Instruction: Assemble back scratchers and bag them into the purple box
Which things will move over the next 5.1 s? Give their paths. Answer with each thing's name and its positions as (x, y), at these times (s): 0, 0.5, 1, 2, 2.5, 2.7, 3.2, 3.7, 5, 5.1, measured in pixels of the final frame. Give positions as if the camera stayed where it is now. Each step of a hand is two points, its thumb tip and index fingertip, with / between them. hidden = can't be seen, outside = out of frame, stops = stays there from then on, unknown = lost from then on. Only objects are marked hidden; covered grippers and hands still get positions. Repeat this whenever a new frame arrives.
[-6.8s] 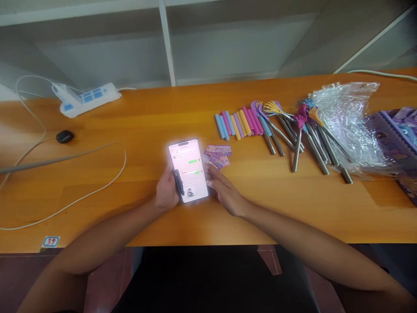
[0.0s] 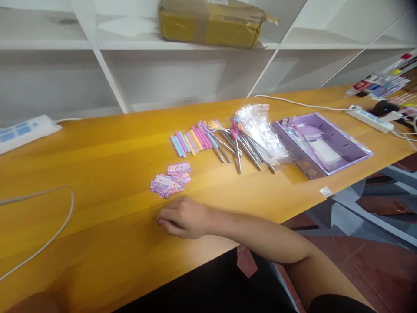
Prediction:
light blue handle grip: (176, 146) (176, 146) (176, 146) (176, 146) (176, 146) (169, 149) (163, 150) (163, 151) (164, 157) (162, 155)
right hand: (161, 223)/(166, 225) (162, 219)/(165, 222) (165, 195)/(164, 204) (254, 117)/(247, 119) (243, 121)/(235, 122) (243, 121)/(239, 121) (244, 119)/(244, 121) unknown

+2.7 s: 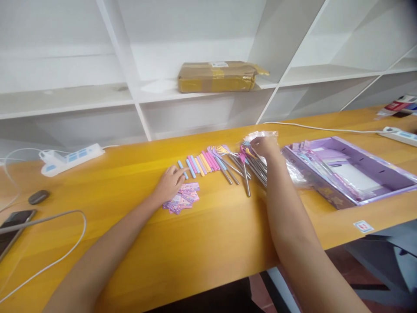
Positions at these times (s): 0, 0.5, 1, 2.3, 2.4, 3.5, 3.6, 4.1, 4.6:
light blue handle grip: (182, 170) (176, 170) (176, 171) (176, 176) stops
telescopic back scratcher with blue claw: hidden hidden hidden (249, 116) (248, 117) (233, 125) (230, 126) (223, 131) (219, 134)
left hand: (183, 176)/(188, 174) (175, 177)/(177, 169) (177, 175)/(174, 179) (183, 175)/(176, 183) (183, 175)/(176, 183) (185, 177)/(178, 185) stops

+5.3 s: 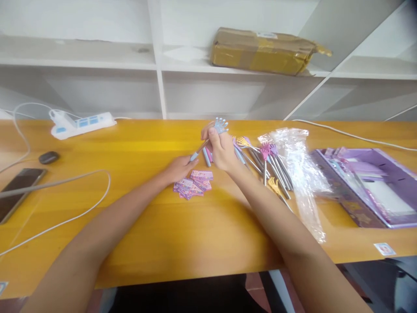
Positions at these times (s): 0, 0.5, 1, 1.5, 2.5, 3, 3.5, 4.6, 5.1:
light blue handle grip: (192, 159) (191, 159) (190, 161) (194, 197) (194, 200) (174, 214) (166, 171) stops
telescopic back scratcher with blue claw: (207, 142) (204, 146) (204, 149) (210, 182) (265, 149) (345, 216) (325, 137) (304, 144) (295, 142)
left hand: (199, 159)/(190, 168) (199, 159)/(191, 168) (199, 159)/(193, 167) (205, 198)/(206, 198) (203, 198)/(199, 205) (184, 220)/(167, 222) (173, 172)/(170, 176) (171, 171)/(164, 177) (170, 170)/(163, 177)
right hand: (212, 128)/(205, 140) (205, 136)/(198, 148) (204, 141)/(199, 153) (219, 164)/(202, 173) (315, 75)/(293, 110) unknown

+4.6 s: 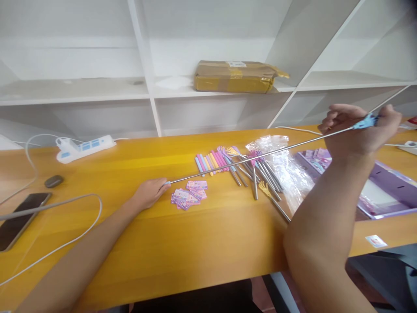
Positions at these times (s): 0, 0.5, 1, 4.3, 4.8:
telescopic back scratcher with blue claw: (277, 151) (270, 150) (194, 160) (272, 148) (225, 145)
right hand: (394, 105)/(335, 105) (374, 108)/(349, 100) (228, 127)/(205, 142) unknown

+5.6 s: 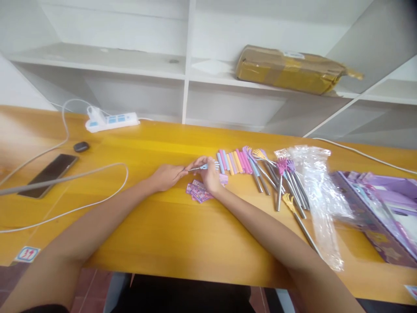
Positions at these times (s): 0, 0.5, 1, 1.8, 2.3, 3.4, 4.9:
light blue handle grip: (181, 172) (181, 171) (185, 170) (185, 172) (187, 174) (187, 170) (176, 165)
telescopic back scratcher with blue claw: (199, 168) (199, 166) (201, 165) (275, 163) (310, 168) (249, 152) (191, 155)
left hand: (187, 172)/(188, 172) (188, 171)/(184, 176) (189, 171)/(183, 175) (190, 171)/(183, 178) (191, 174)/(184, 179) (190, 170)/(184, 176) (183, 161)/(174, 171)
right hand: (211, 154)/(196, 165) (209, 152)/(198, 165) (212, 147)/(202, 164) (363, 140)/(364, 156) outside (316, 127)/(305, 132) (209, 153)/(211, 164)

